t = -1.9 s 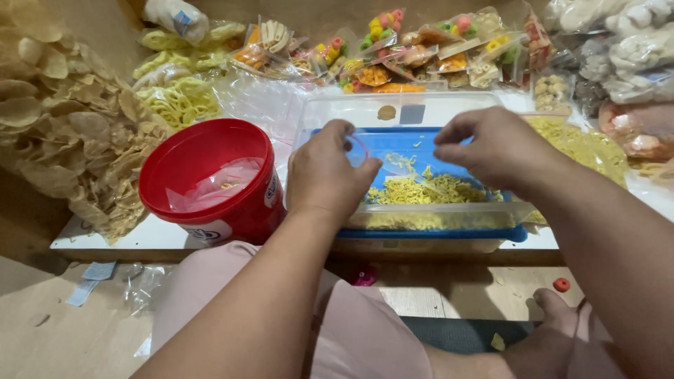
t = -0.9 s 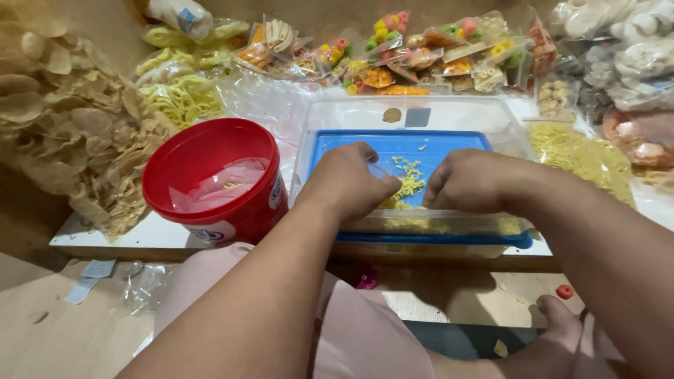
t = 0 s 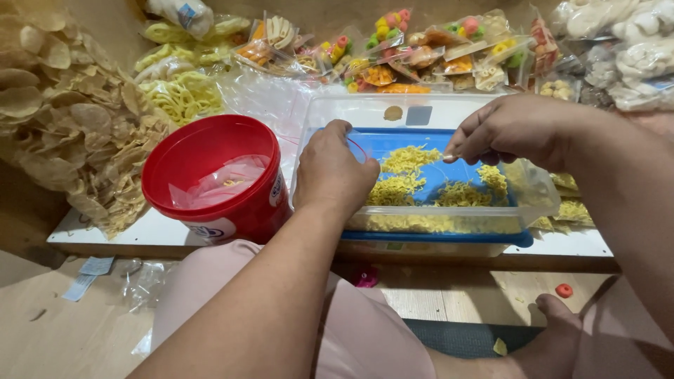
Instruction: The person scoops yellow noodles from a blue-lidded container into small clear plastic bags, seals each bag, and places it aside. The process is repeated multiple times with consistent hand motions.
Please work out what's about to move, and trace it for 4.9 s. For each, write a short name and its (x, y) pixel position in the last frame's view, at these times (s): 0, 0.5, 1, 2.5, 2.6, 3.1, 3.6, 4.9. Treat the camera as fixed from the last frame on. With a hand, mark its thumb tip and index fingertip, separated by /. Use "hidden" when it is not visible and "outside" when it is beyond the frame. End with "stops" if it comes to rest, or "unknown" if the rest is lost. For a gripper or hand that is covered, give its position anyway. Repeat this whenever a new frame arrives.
small clear zip bag: (357, 154) (370, 159) (349, 146) (355, 154) (359, 156) (366, 156) (359, 161) (352, 151)
clear plastic spoon: (428, 158) (381, 150) (421, 159) (423, 180) (426, 161) (388, 141) (430, 133) (420, 164)
left hand: (368, 158)/(346, 127) (401, 174)/(373, 143) (354, 156)/(327, 118) (344, 171)/(344, 128) (344, 174)/(346, 130) (370, 177)/(365, 133) (350, 172)/(342, 147) (349, 169)/(340, 130)
right hand: (457, 159)/(452, 163) (401, 148)/(391, 145) (451, 154)/(443, 149) (451, 175)/(443, 175) (456, 161)/(447, 159) (406, 137)/(403, 138) (461, 118)/(458, 119) (450, 161)/(441, 158)

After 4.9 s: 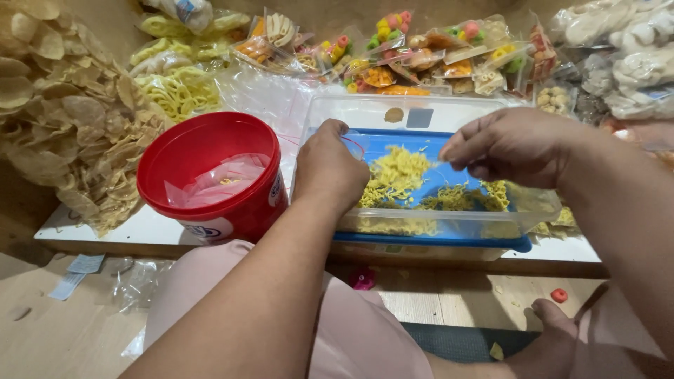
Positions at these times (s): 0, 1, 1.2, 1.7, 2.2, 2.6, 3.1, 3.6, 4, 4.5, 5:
small clear zip bag: (355, 151) (357, 145) (354, 152) (366, 160) (369, 161) (359, 149) (361, 156) (367, 153) (353, 161) (413, 156) (422, 168)
clear plastic spoon: (423, 165) (379, 125) (419, 136) (425, 169) (418, 202) (411, 198) (420, 151) (390, 138) (428, 120) hidden hidden
left hand: (352, 169)/(343, 129) (360, 168)/(350, 126) (349, 162)/(338, 136) (364, 175)/(350, 155) (376, 176)/(365, 161) (371, 166)/(362, 148) (360, 175)/(362, 139) (370, 178)/(369, 140) (371, 163)/(359, 129) (400, 128)/(396, 128) (397, 146)/(396, 157)
right hand: (454, 163)/(444, 160) (409, 112)/(398, 104) (451, 125)/(445, 124) (460, 152)/(450, 151) (433, 193)/(428, 191) (429, 194)/(425, 192) (456, 145)/(444, 145) (410, 129)/(404, 129) (459, 109)/(444, 104) (427, 142)/(422, 142) (417, 136)/(427, 159)

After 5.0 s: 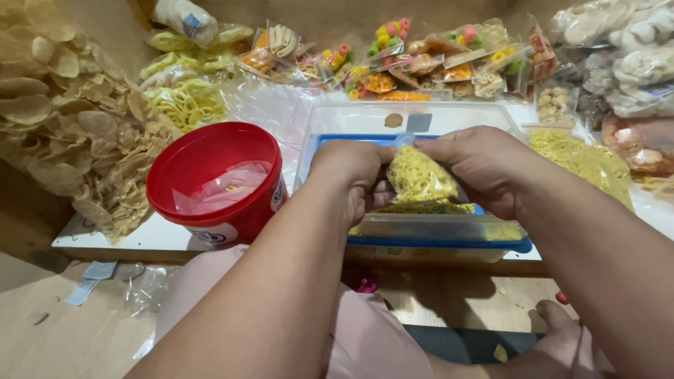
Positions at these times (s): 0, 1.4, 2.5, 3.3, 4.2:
small clear zip bag: (418, 173) (413, 149) (417, 168) (425, 160) (415, 153)
left hand: (393, 152)/(393, 163) (387, 118)/(397, 116) (423, 139)/(416, 140) (432, 134)/(402, 161) (417, 128)/(394, 150)
right hand: (412, 143)/(423, 164) (442, 121)/(441, 124) (432, 137)/(433, 145) (431, 136)/(438, 161) (431, 147)/(433, 153)

